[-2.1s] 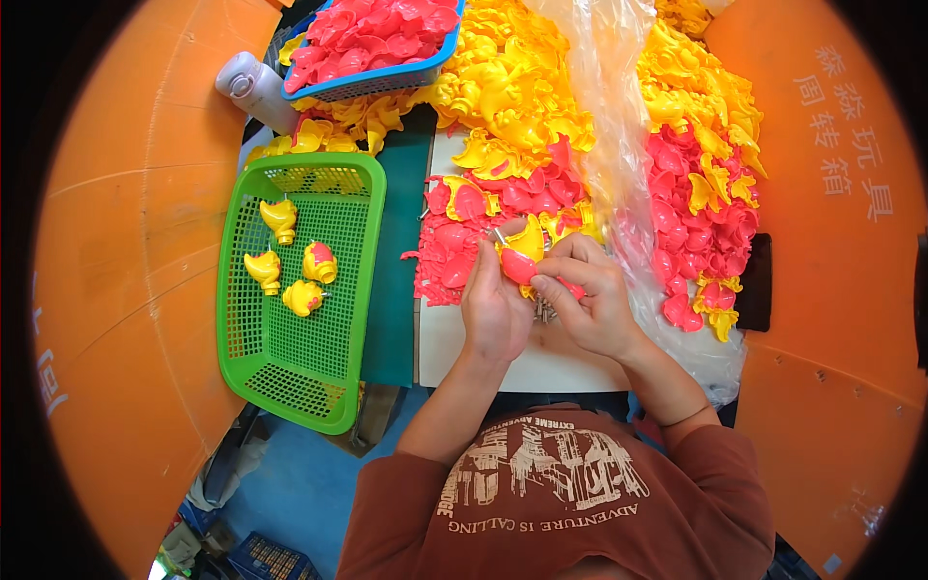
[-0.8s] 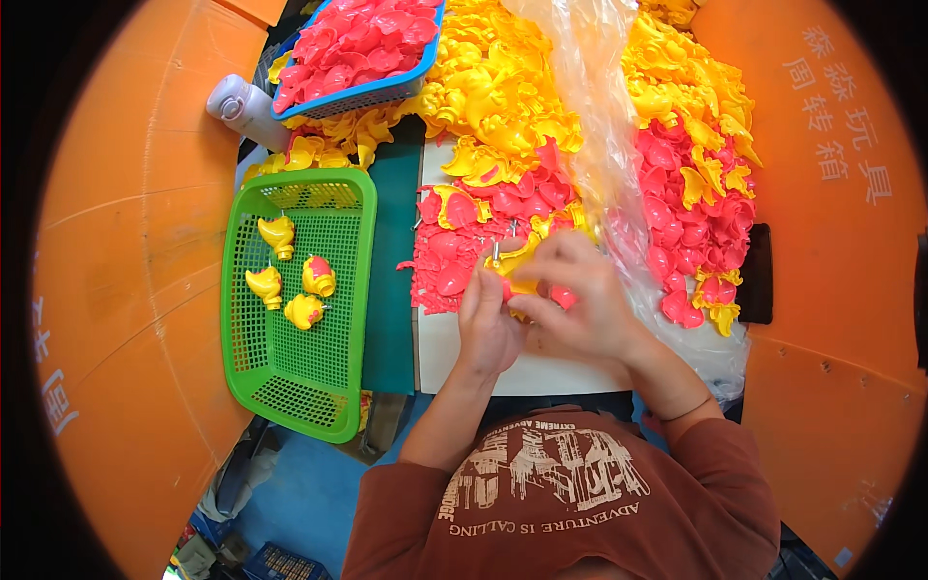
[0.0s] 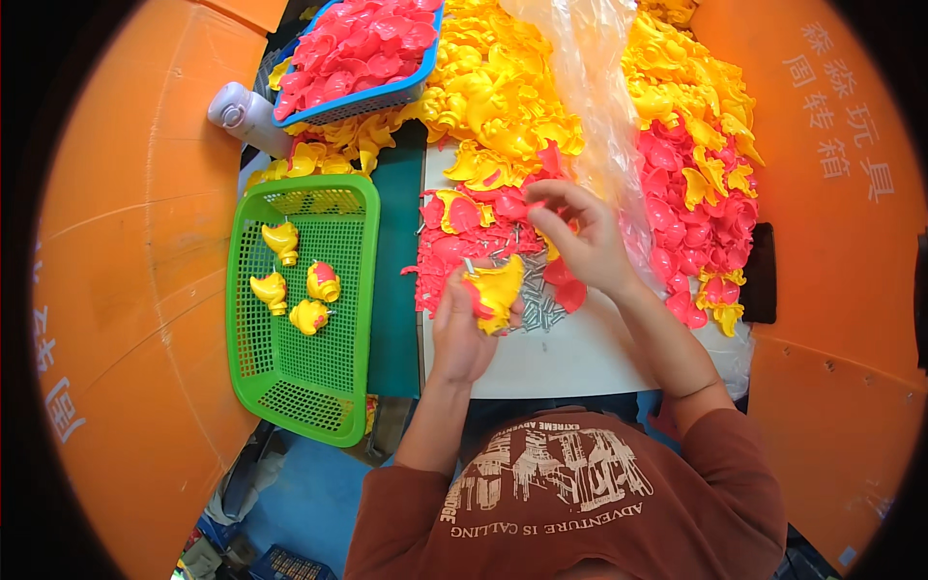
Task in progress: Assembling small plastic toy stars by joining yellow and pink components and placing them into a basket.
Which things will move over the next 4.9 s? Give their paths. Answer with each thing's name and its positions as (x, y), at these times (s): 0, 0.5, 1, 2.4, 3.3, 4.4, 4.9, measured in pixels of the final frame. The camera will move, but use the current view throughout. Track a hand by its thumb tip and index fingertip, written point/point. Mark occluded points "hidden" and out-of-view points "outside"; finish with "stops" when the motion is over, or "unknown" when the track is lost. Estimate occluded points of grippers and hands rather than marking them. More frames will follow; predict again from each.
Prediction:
yellow toy body shell: (497, 290) (440, 288) (514, 291) (485, 262) (521, 281) (544, 283) (519, 262)
pink oval belly piece: (476, 302) (421, 297) (496, 296) (464, 267) (513, 277) hidden hidden
small metal pin: (470, 267) (412, 265) (502, 257) (458, 233) (507, 240) (520, 286) (483, 257)
small pink spine strip: hidden hidden (530, 272) hidden hidden (550, 280) hidden
yellow toy cover shell: hidden hidden hidden (541, 216) (541, 275) (546, 298) (520, 254)
left hand: (448, 279)/(491, 264) (390, 281)/(430, 266) (471, 270)/(500, 254) (438, 243)/(481, 226) (489, 253)/(520, 231) (552, 314)/(537, 264) (513, 273)/(503, 243)
right hand: (523, 228)/(517, 219) (501, 236)/(502, 230) (539, 281)/(542, 272) (549, 197)/(529, 177) (555, 321)/(555, 245) (581, 283)/(561, 258) (531, 269)/(528, 265)

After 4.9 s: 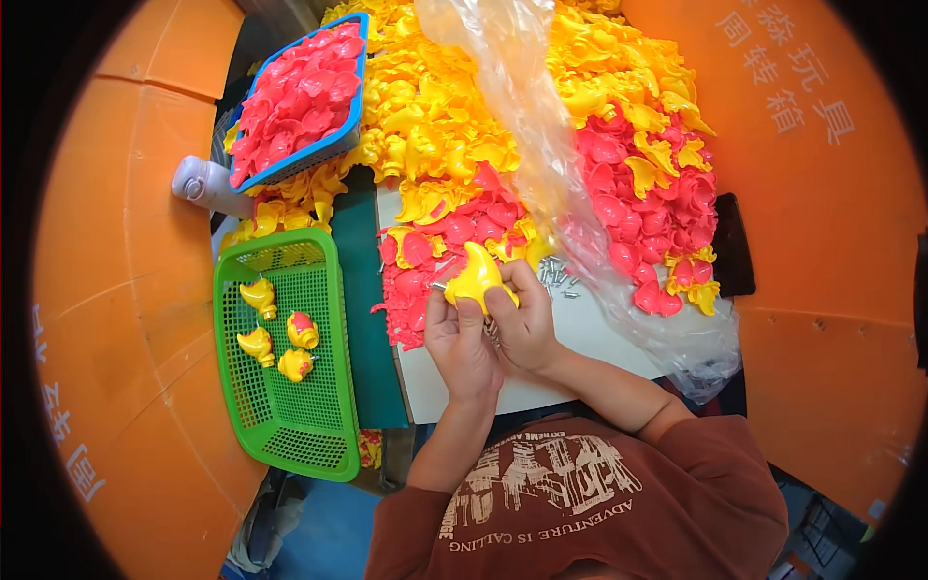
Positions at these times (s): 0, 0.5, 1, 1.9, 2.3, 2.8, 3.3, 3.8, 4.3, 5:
yellow toy body shell: (476, 284) (276, 322) (308, 305) stops
yellow toy cover shell: (476, 277) (273, 320) (308, 305) stops
yellow toy body shell: (645, 175) (638, 173) (447, 273) (470, 293) (437, 296) (439, 290) (465, 288) (466, 280) stops
pink oval belly piece: hidden hidden hidden hidden hidden hidden (488, 316) (473, 297) (476, 298) (472, 309)
left hand: (468, 297)/(458, 269) (281, 334)/(314, 283) (461, 287)/(444, 250) (476, 285)/(470, 265) (451, 290)/(439, 272) (461, 289)/(440, 269) (483, 298)/(473, 264) (424, 285)/(465, 254) (432, 282)/(473, 253) (439, 292)/(470, 263)
right hand: (485, 289)/(485, 286) (635, 175)/(649, 154) (493, 254)/(489, 244) (509, 287)/(510, 268) (519, 302)/(505, 289) (510, 306)/(497, 291) (505, 320)/(491, 296) (492, 311)/(485, 304) (492, 309)/(490, 307) (484, 321)/(484, 312)

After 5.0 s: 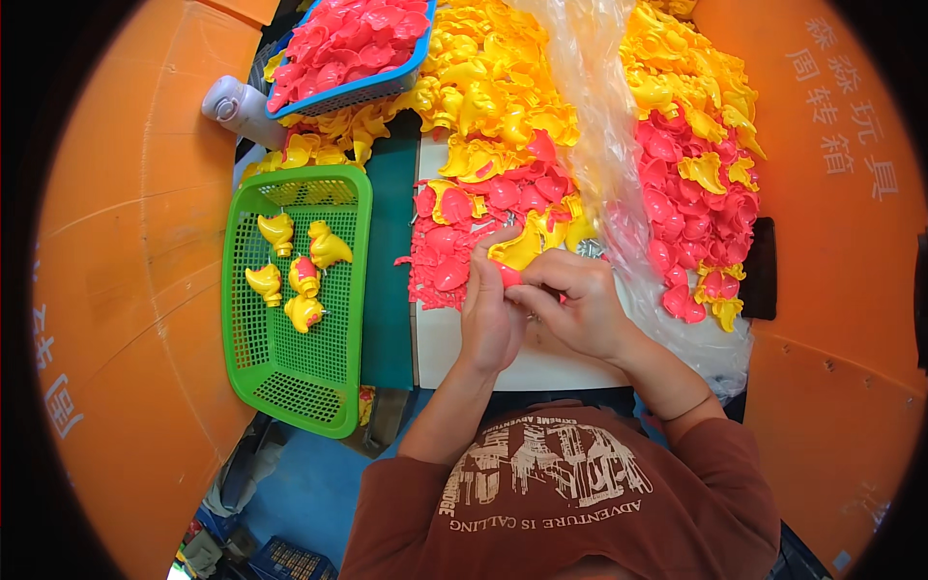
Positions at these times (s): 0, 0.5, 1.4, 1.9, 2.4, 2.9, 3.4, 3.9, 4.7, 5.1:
yellow toy body shell: (518, 248) (465, 272) (519, 287) (524, 290) (484, 271) (481, 247) (442, 260) (457, 261) (501, 285) (508, 302)
pink oval belly piece: (509, 277) (454, 289) (502, 296) (484, 289) (469, 283) (471, 268) (432, 280) (445, 278) (483, 290) (490, 295)
small metal pin: hidden hidden (522, 256) (506, 258) (458, 252) (451, 232) (409, 249) (426, 245) (476, 249) (486, 258)
left hand: (477, 253)/(514, 229) (433, 263)/(458, 251) (481, 261)/(514, 254) (499, 270)/(525, 257) (450, 256)/(479, 251) (444, 243)/(468, 223) (403, 258)/(433, 240) (420, 255)/(448, 238) (458, 260)/(497, 243) (466, 268)/(507, 247)
right hand: (519, 292)/(521, 283) (547, 262)/(547, 258) (534, 265)/(520, 248) (521, 262)/(512, 248) (493, 195)/(490, 176) (531, 233)/(537, 241) (530, 252)/(532, 243) (513, 239)/(493, 220) (515, 265)/(523, 257) (507, 283)/(513, 267)

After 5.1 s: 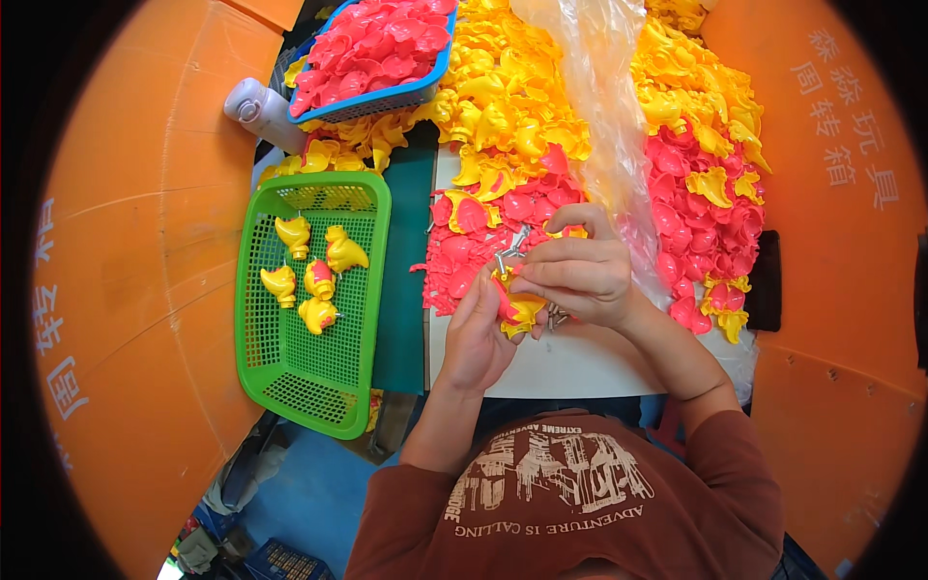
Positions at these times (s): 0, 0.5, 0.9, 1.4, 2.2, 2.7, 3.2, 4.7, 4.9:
yellow toy body shell: (521, 309) (524, 309) (529, 307) (497, 282) (500, 249) (520, 266) (519, 256) (526, 281) (525, 288)
pink oval belly piece: (503, 302) (508, 299) (513, 298) (479, 285) (484, 261) (494, 272) (500, 265) (515, 281) (512, 287)
small metal pin: (500, 265) (506, 262) (511, 261) (471, 254) (472, 230) (487, 236) (494, 229) (520, 250) (519, 259)
small pink spine strip: (518, 270) (523, 272) (527, 268) hidden hidden (516, 242) (516, 230) hidden hidden
yellow toy cover shell: hidden hidden hidden hidden (561, 160) (549, 221) (574, 244) (536, 284) (536, 291)
left hand: (481, 275)/(520, 256) (483, 272)/(524, 255) (481, 268)/(531, 258) (458, 260)/(491, 248) (464, 240)/(493, 226) (462, 242)/(522, 221) (478, 240)/(516, 222) (527, 295)/(530, 238) (512, 301)/(528, 241)
right hand: (521, 290)/(526, 274) (526, 293)/(531, 277) (529, 288)/(533, 269) (500, 249)/(501, 228) (548, 165)/(554, 148) (564, 238)/(545, 210) (573, 273)/(573, 204) (548, 327)/(540, 260) (547, 333)/(542, 269)

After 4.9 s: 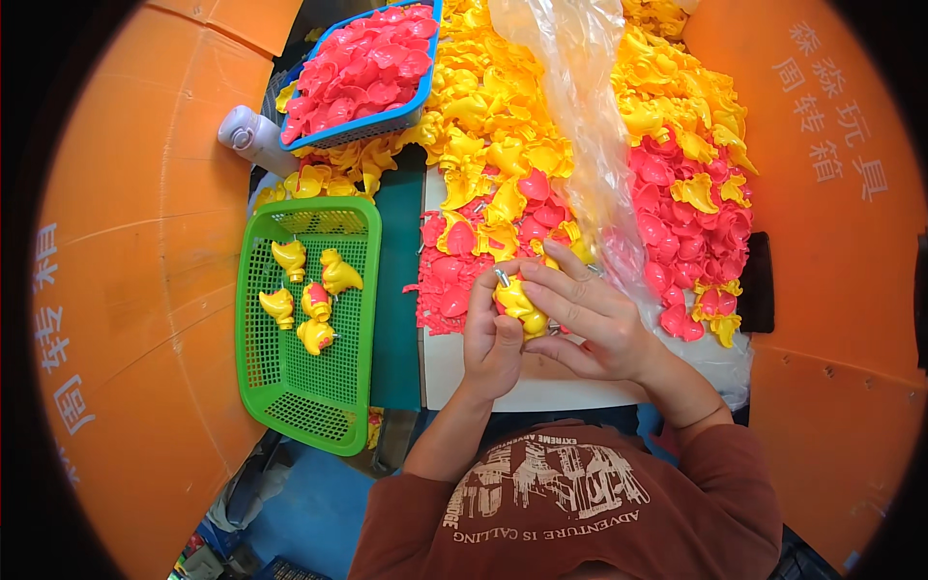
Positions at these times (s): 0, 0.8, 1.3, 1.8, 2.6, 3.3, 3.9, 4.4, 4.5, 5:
yellow toy body shell: (512, 304) (531, 290) (502, 281) (327, 268) (334, 264) stops
small metal pin: (503, 277) (508, 289) (469, 267) hidden hidden hidden hidden hidden hidden hidden
small pink spine strip: hidden (541, 283) (415, 268) (314, 257) stops
yellow toy cover shell: (522, 307) (535, 306) (504, 276) (333, 267) stops
yellow toy body shell: (693, 191) (693, 191) (693, 191) (693, 191) (630, 213) (491, 298) (507, 281) (520, 287) (518, 288) (515, 293)
left hand: (496, 319)/(512, 259) (525, 324)/(522, 273) (478, 283)/(483, 256) (334, 273)/(302, 264) (514, 279)/(501, 240) (500, 291)/(479, 275) (515, 277)/(495, 258) (516, 278)/(496, 280) (515, 279)/(495, 284) (514, 287)/(498, 293)
right hand: (534, 347)/(525, 286) (566, 281)/(547, 259) (506, 321)/(502, 280) (584, 237)/(587, 215) (645, 203)/(649, 191) (541, 301)/(550, 298) (563, 267)/(554, 252) (556, 277)/(558, 266) (553, 278)/(556, 269) (542, 275)/(543, 266)

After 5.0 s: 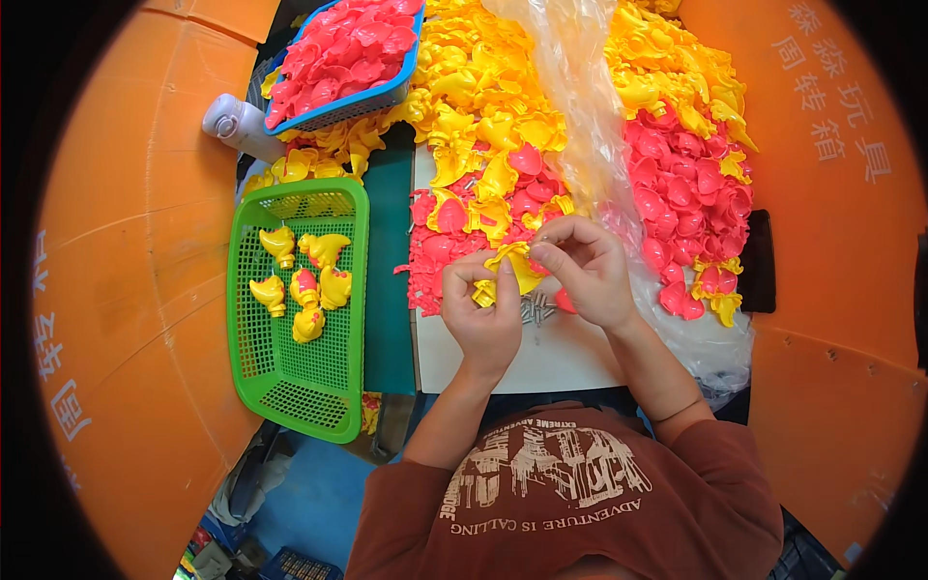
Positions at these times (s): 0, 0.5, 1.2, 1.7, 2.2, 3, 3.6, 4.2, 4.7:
yellow toy body shell: (508, 271) (502, 276) (492, 277) (507, 264) (482, 261) (498, 261) (502, 267) (507, 246) (508, 256)
pink oval belly piece: hidden hidden hidden (533, 287) (524, 274) (522, 269) (518, 260) (503, 270) (495, 280)
left hand: (507, 265)/(490, 272) (508, 272)/(486, 269) (479, 256)/(487, 252) (514, 260)/(501, 249) (502, 252)/(481, 244) (457, 256)/(501, 234) stops
right hand: (535, 253)/(536, 243) (525, 242)/(524, 235) (528, 272)/(542, 261) (537, 287)/(534, 255) (538, 279)/(531, 275) (524, 278)/(521, 252) (529, 270)/(529, 233) (518, 284)/(514, 272) (511, 298)/(509, 289)

